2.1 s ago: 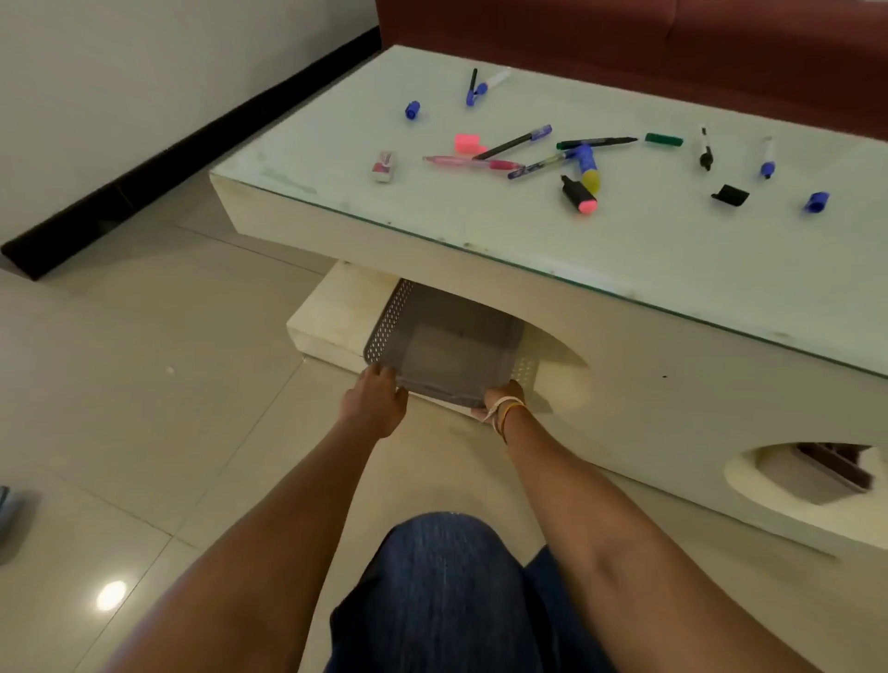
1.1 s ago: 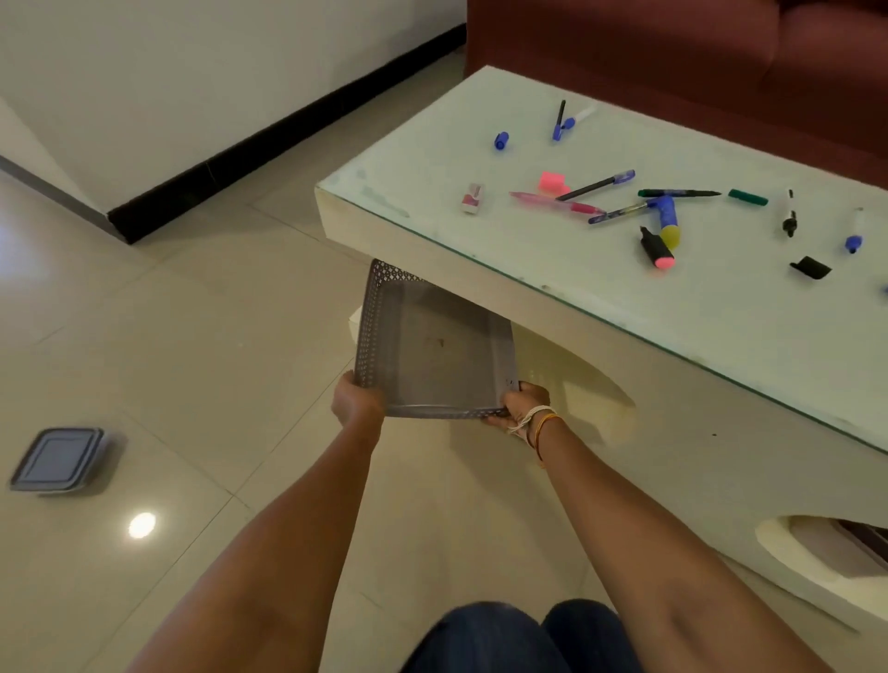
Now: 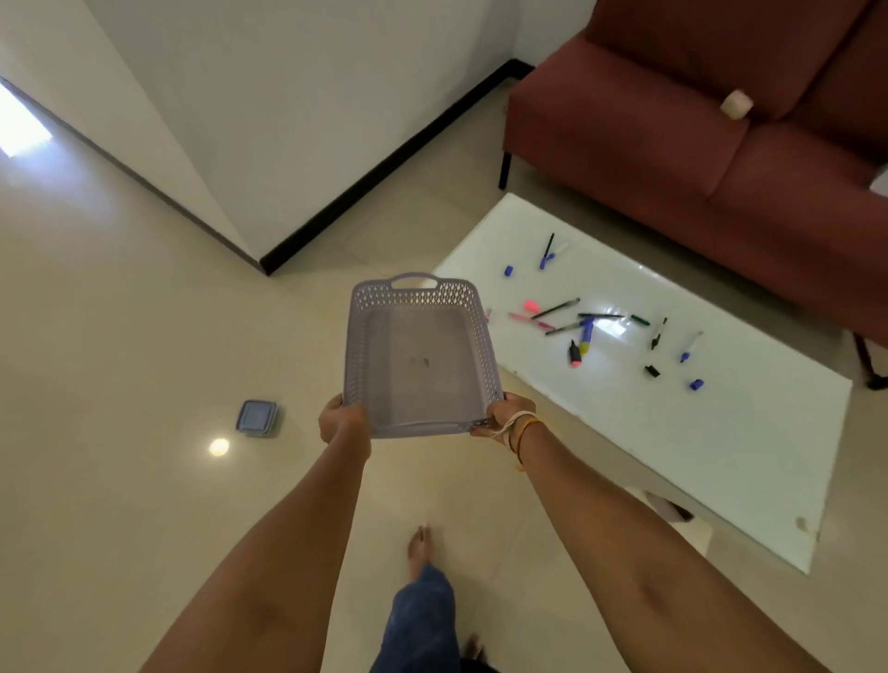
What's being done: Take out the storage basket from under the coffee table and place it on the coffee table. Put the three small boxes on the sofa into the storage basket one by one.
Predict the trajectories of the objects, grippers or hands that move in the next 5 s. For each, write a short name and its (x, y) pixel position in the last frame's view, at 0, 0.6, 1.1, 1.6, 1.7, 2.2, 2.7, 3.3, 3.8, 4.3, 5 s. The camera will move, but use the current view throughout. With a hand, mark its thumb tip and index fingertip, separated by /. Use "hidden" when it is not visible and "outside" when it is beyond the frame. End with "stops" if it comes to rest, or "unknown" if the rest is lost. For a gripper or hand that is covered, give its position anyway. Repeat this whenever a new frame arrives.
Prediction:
gray perforated storage basket: (420, 358) (436, 309) (441, 310) (448, 307) (448, 304) (464, 327) stops
left hand: (356, 407)/(350, 394) (384, 308)/(381, 299) (421, 291)/(403, 285) (439, 264)/(424, 266) (445, 249)/(430, 247) (392, 149)/(383, 141) (368, 80)/(367, 75) outside outside outside/(608, 3) (707, 66)/(702, 68)
right hand: (485, 419)/(483, 403) (488, 328)/(489, 319) (479, 310)/(488, 305) (492, 281)/(500, 293) (489, 261)/(498, 268) (426, 170)/(435, 166) (403, 112)/(414, 110) (474, 32)/(486, 37) (528, 11)/(535, 22) (621, 33)/(621, 45) (725, 78)/(719, 80)

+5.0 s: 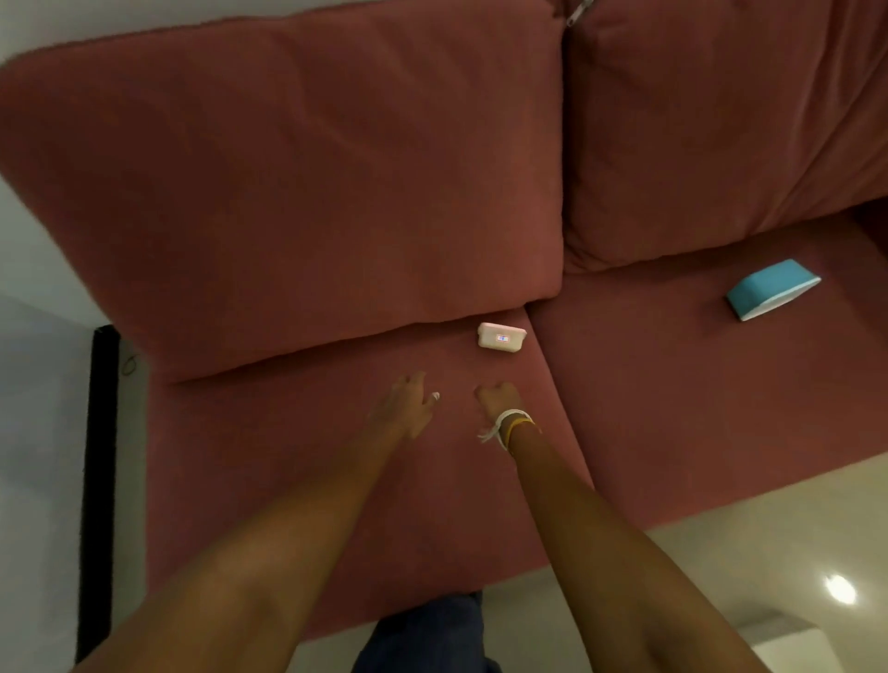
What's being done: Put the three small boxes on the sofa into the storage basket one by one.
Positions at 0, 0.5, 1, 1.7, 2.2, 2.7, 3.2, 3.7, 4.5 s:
small pink box: (501, 337) (497, 336) (521, 448) outside outside outside outside outside hidden
left hand: (435, 392)/(420, 370) (462, 380)/(448, 362) (478, 434)/(467, 435) outside outside outside outside outside outside/(733, 643)
right hand: (481, 390)/(475, 396) (512, 316)/(504, 336) (530, 446)/(530, 450) outside outside outside outside outside outside

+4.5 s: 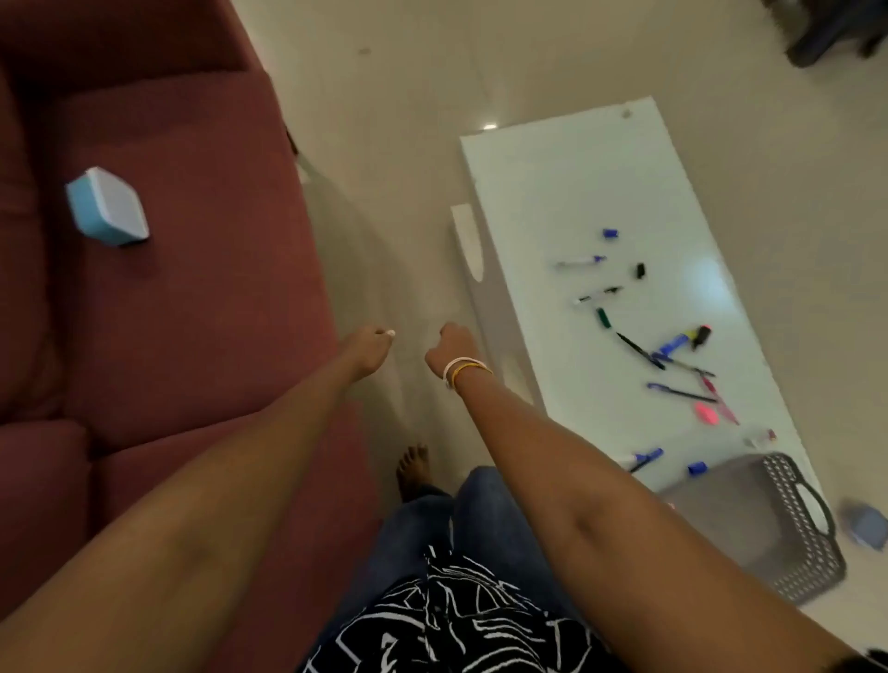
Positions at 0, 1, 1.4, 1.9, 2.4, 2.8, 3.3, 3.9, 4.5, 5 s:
teal box with white lid: (108, 207) (108, 207) (108, 207) (121, 203) (241, 226) (384, 316) (505, 488) (709, 638) (748, 625) (782, 643)
left hand: (384, 332)/(376, 349) (199, 273)/(208, 289) (141, 236)/(119, 259) (136, 217)/(106, 227) (241, 248)/(244, 247) (376, 352)/(382, 346) (468, 497)/(476, 484) (652, 633)/(647, 617) (689, 600)/(657, 578) (704, 620)/(696, 579)
right hand: (431, 350)/(441, 333) (193, 227)/(208, 227) (124, 216)/(129, 210) (172, 215)/(175, 208) (274, 242)/(271, 244) (397, 323)/(395, 327) (516, 488)/(505, 477) (695, 621)/(686, 603) (755, 603)/(736, 573) (768, 631)/(766, 603)

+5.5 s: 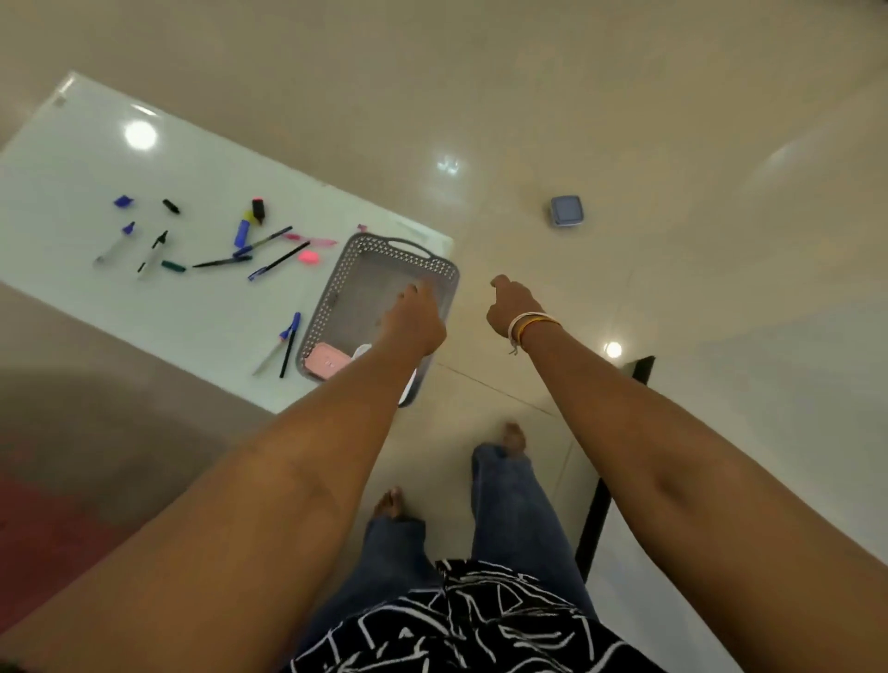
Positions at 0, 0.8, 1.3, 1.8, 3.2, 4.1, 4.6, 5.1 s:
square box with blue-gray lid: (566, 211) (566, 211) (566, 211) (566, 211) (563, 213) (616, 149) (606, 142) (461, 251)
left hand: (427, 318)/(420, 280) (636, 126)/(628, 107) (615, 146)/(607, 121) (555, 220)/(551, 200) (548, 224)/(542, 208) (598, 154)/(594, 148) (585, 154)/(574, 148) (441, 279)/(431, 267)
right hand: (499, 305)/(497, 282) (702, 131)/(702, 110) (666, 156)/(669, 138) (592, 221)/(592, 213) (575, 222)/(577, 225) (625, 167)/(625, 156) (627, 160)/(617, 158) (490, 265)/(483, 261)

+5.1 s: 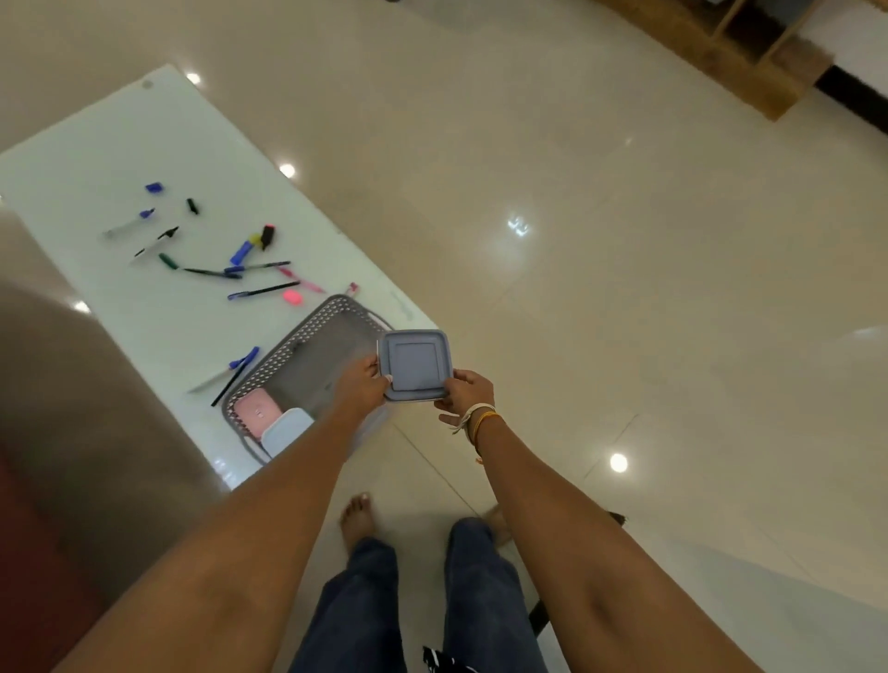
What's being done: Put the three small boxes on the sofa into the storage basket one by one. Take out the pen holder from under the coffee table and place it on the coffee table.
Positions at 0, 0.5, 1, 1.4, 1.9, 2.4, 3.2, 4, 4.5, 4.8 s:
square box with blue-gray lid: (415, 364) (349, 399) (358, 406) (357, 404) (340, 394) stops
left hand: (381, 385)/(382, 366) (317, 410)/(317, 391) (334, 413)/(327, 383) (342, 410)/(334, 390) (329, 412)/(324, 396) (400, 349)/(383, 347) (417, 204)/(390, 210) (280, 88)/(262, 116) (250, 87)/(248, 119) (265, 103)/(262, 127)
right hand: (441, 388)/(439, 378) (348, 439)/(352, 436) (356, 438)/(357, 443) (361, 427)/(390, 426) (349, 413)/(367, 412) (426, 336)/(427, 323) (443, 185)/(437, 190) (289, 39)/(295, 52) (257, 56)/(263, 67) (280, 84)/(284, 98)

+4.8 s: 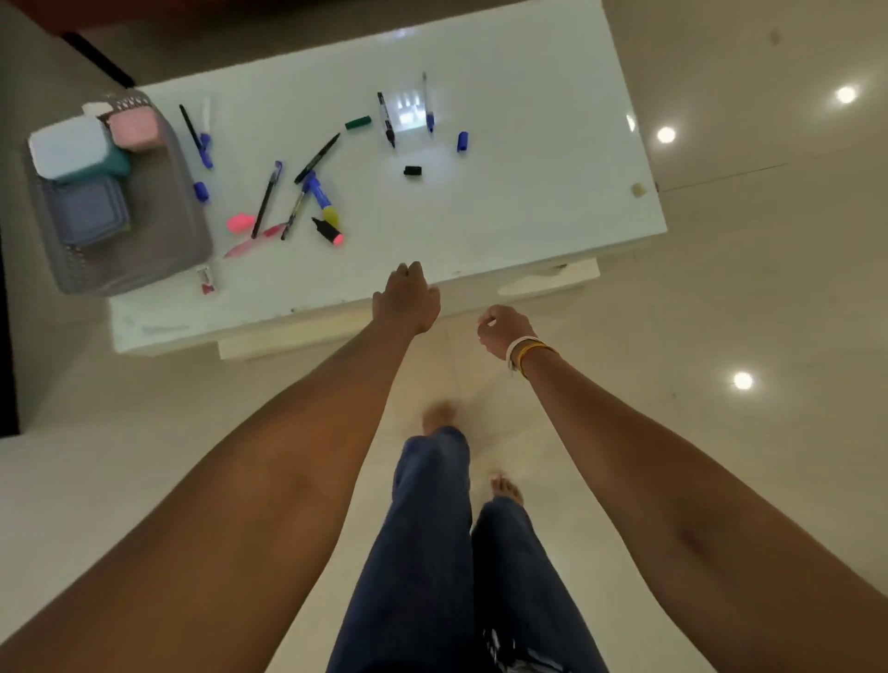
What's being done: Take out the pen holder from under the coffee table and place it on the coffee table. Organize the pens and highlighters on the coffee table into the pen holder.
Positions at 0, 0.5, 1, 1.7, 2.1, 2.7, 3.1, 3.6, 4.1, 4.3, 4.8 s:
mauve compartment pen holder: hidden (546, 274) (546, 274) (536, 302) (499, 349) (365, 365) (357, 317) (391, 231) (397, 222) stops
left hand: (435, 285)/(418, 270) (486, 274)/(472, 242) (487, 266)/(477, 239) (488, 269)/(475, 242) (453, 297)/(463, 273) (330, 337)/(335, 335) (313, 303)/(329, 293) (358, 244)/(370, 238) (275, 293)/(281, 278) (267, 296)/(274, 285) (236, 240)/(230, 225)
right hand: (486, 327)/(479, 327) (515, 305)/(510, 300) (528, 283)/(532, 260) (534, 314)/(540, 303) (519, 341)/(527, 340) (389, 344)/(397, 337) (378, 274)/(371, 269) (390, 180)/(381, 164) (306, 240)/(299, 225) (318, 243)/(316, 223) (313, 239)/(313, 218)

